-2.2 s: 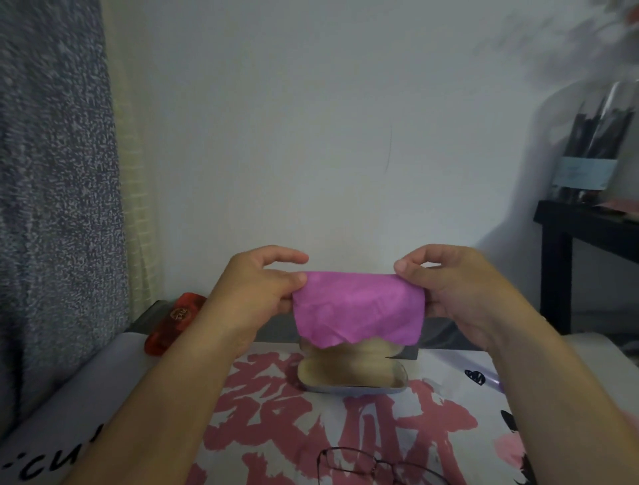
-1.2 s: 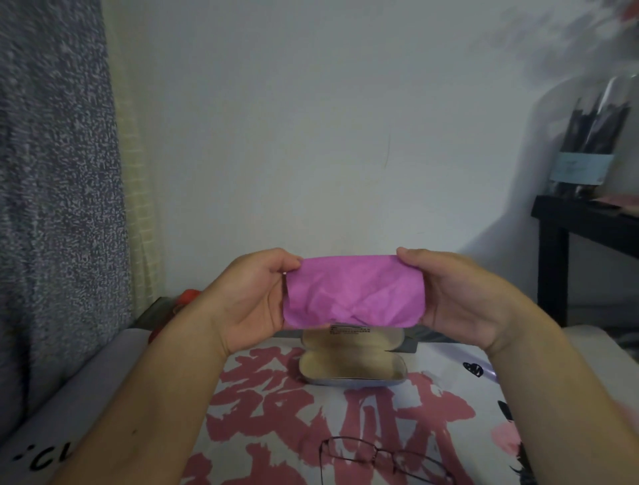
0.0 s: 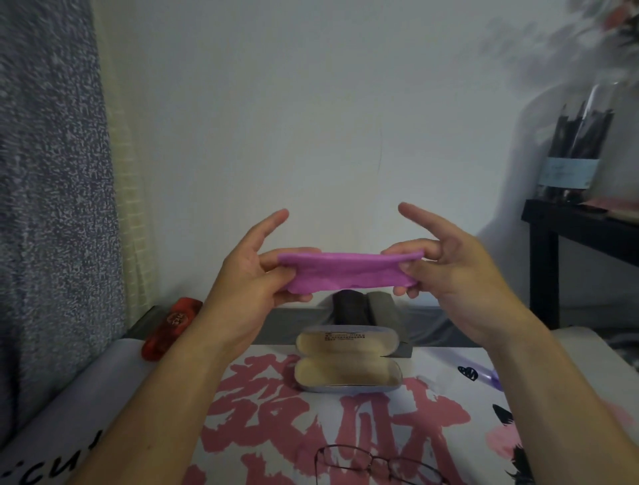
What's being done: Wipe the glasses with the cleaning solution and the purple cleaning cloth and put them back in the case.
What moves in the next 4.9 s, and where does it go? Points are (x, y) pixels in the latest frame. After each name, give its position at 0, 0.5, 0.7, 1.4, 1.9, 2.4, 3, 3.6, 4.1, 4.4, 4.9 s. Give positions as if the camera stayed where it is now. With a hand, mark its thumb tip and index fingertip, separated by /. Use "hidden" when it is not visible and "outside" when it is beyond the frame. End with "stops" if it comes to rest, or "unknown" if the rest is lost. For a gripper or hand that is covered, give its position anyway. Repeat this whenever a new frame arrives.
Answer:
purple cleaning cloth: (349, 272) (351, 353) (346, 365) (347, 377) (345, 380) (356, 385) (351, 383) stops
dark wire-frame glasses: (379, 463) (379, 463) (379, 463) (379, 463) (379, 463) (379, 463) (379, 463) (381, 465) (390, 464) (386, 459) (392, 457)
left hand: (296, 268)/(290, 213) (314, 336)/(328, 339) (304, 350)/(326, 357) (305, 364)/(322, 368) (302, 369)/(319, 378) (306, 398)/(319, 374) (308, 390)/(320, 400) (316, 470)/(331, 448) (327, 469)/(335, 462) (332, 457)/(335, 454) (334, 459)/(338, 440)
right hand: (401, 263)/(400, 208) (413, 341)/(390, 347) (394, 348)/(372, 363) (385, 369)/(367, 376) (391, 373)/(381, 374) (414, 382)/(391, 381) (399, 359)/(392, 358) outside/(458, 461) outside/(453, 467) outside/(448, 465) outside/(408, 453)

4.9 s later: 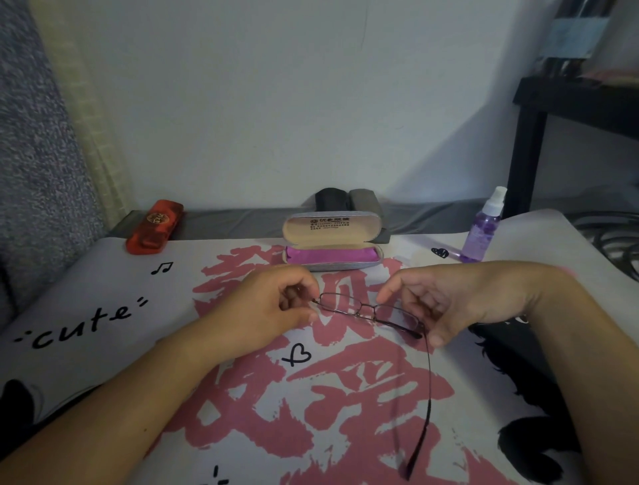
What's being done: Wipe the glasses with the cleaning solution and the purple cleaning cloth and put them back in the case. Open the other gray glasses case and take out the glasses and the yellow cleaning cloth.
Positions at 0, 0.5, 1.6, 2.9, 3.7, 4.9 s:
light gray rounded glasses case: (332, 242) (332, 242) (332, 242) (336, 252) (240, 210) (184, 220)
dark wire-frame glasses: (366, 311) (365, 313) (341, 242) (335, 258) hidden hidden
black glasses case: (332, 202) (332, 202) (332, 202) (332, 202) (314, 214) (314, 216)
left hand: (315, 315)/(319, 300) (317, 314)/(320, 311) (266, 258)/(281, 242) (327, 277)/(310, 224) (235, 232)/(213, 203) (296, 255)/(290, 216)
right hand: (431, 352)/(380, 307) (403, 334)/(369, 293) (343, 252)/(345, 236) (355, 274)/(354, 217) (316, 257)/(306, 233) (356, 225)/(372, 213)

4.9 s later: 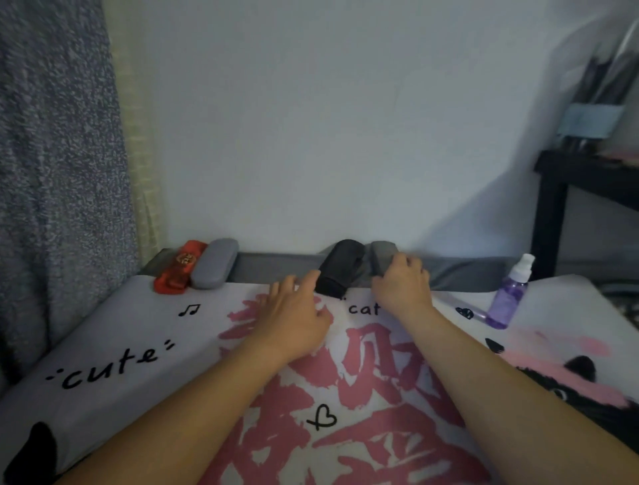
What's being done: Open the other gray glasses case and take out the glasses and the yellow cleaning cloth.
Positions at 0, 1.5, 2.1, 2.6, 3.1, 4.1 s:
dark gray angular glasses case: (385, 259) (355, 366) (357, 358) stops
black glasses case: (339, 267) (357, 271) stops
left hand: (322, 307)/(318, 267) (330, 390)/(334, 309) (332, 395)/(323, 290) (333, 364)/(324, 315) (331, 367)/(323, 319) (305, 333)/(310, 348)
right hand: (380, 279)/(395, 266) (380, 384)/(362, 335) (388, 308)/(391, 321) (396, 324)/(405, 336) (387, 359)/(403, 375) (397, 344)/(395, 355)

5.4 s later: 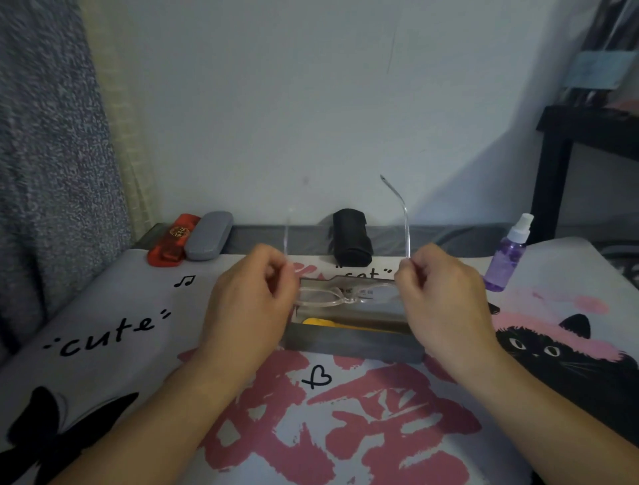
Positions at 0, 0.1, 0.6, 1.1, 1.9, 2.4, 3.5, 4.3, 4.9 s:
dark gray angular glasses case: (352, 325) (352, 325) (352, 325) (352, 325) (364, 330) (372, 331) (390, 344) stops
clear-frame glasses: (346, 295) (345, 292) (258, 308) (209, 317) (216, 309) stops
yellow cleaning cloth: (332, 324) (332, 324) (332, 324) (332, 324) (364, 330) (395, 284) (355, 311) (358, 310) (361, 217)
left hand: (288, 264)/(286, 276) (280, 256)/(280, 272) (222, 260)/(224, 274) (189, 277)/(187, 286) (349, 335)/(355, 331) (366, 322)/(360, 290) (343, 291)/(335, 285) (356, 289)/(355, 285) (306, 218)/(314, 214)
right hand: (408, 259)/(410, 282) (405, 257)/(404, 280) (375, 268)/(372, 292) (367, 268)/(365, 285) (390, 325)/(386, 334) (401, 248)/(403, 264) (367, 257)/(366, 275) (358, 269)/(356, 291) (437, 212)/(429, 227)

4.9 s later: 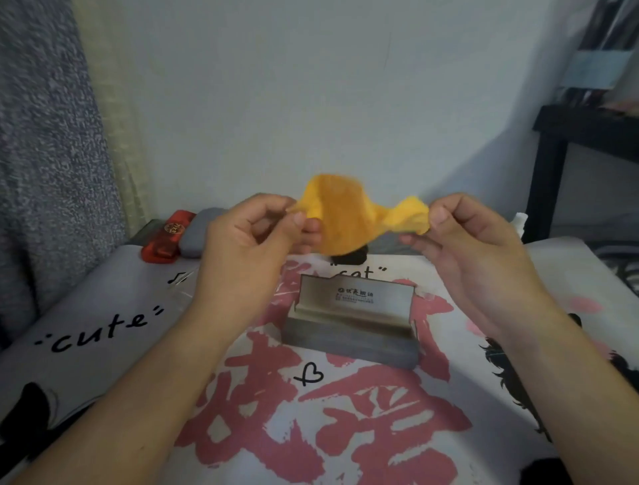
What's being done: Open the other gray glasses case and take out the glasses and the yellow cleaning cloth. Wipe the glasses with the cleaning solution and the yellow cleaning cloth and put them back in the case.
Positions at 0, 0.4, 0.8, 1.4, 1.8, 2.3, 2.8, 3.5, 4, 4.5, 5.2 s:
dark gray angular glasses case: (352, 322) (359, 321) (364, 320) (360, 290) hidden hidden hidden hidden hidden hidden hidden
clear-frame glasses: (184, 290) (184, 290) (184, 290) (251, 301) (280, 293) (332, 277) (361, 291) (324, 253) (307, 234) (315, 236) (362, 243)
yellow cleaning cloth: (351, 215) (361, 316) (362, 307) (357, 279) stops
purple spray bottle: (516, 228) (516, 228) (516, 228) (516, 228) (516, 228) (516, 228) (516, 228) (478, 241) (350, 318) (355, 316) (386, 332)
left hand: (299, 215)/(306, 211) (305, 304)/(323, 293) (339, 342)/(359, 324) (238, 255)/(245, 259) (262, 287)/(257, 292) (271, 240)/(284, 261) (296, 275)/(306, 274) (267, 255)/(275, 249) (260, 256)/(261, 249) (268, 258)/(273, 250) (299, 278)/(311, 271)
right hand: (429, 210)/(421, 226) (432, 246)/(417, 256) (390, 273)/(386, 279) (396, 252)/(396, 258) (419, 241)/(419, 228) (381, 240)/(381, 236) (398, 242)/(400, 266) (484, 211)/(493, 191) (342, 289)/(339, 275) (338, 277)/(330, 308) (368, 245)/(361, 335)

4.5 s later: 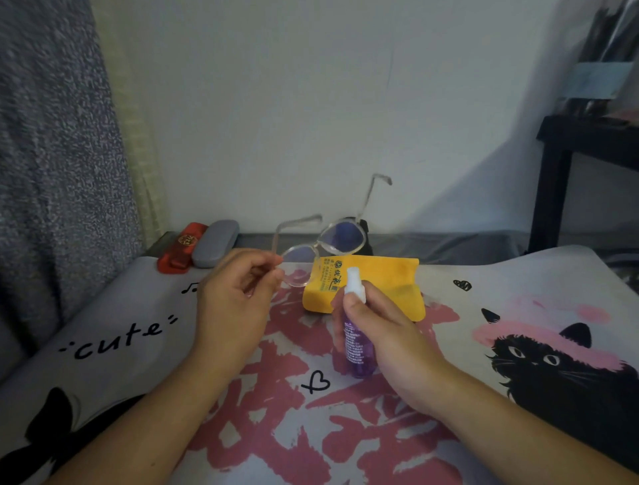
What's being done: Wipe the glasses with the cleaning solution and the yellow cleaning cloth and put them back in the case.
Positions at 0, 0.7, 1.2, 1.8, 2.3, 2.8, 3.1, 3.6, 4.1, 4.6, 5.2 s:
clear-frame glasses: (318, 249) (360, 255) (354, 250) (342, 248) (322, 243) (315, 251) (326, 262) (326, 263) (337, 275) (332, 265) (311, 257)
purple spray bottle: (358, 325) (386, 340) (386, 343) (422, 313) (406, 319) (406, 318) (407, 317) (407, 316) (533, 258) (504, 262) (501, 265)
left hand: (276, 269)/(280, 261) (305, 288)/(317, 282) (304, 285)/(311, 280) (290, 274)/(296, 271) (273, 261)/(275, 253) (276, 283)/(281, 276) (285, 293)/(288, 286) (282, 291)/(286, 284) (288, 295)/(302, 283) (281, 282)/(290, 270) (262, 274)/(266, 261)
right hand: (342, 288)/(336, 317) (370, 257)/(365, 344) (363, 271)/(369, 347) (415, 244)/(401, 312) (400, 250)/(387, 329) (337, 293)/(356, 350) (334, 298)/(362, 350) (405, 258)/(392, 320) (520, 238)/(526, 239) (486, 251)/(502, 240) (394, 328)/(394, 306)

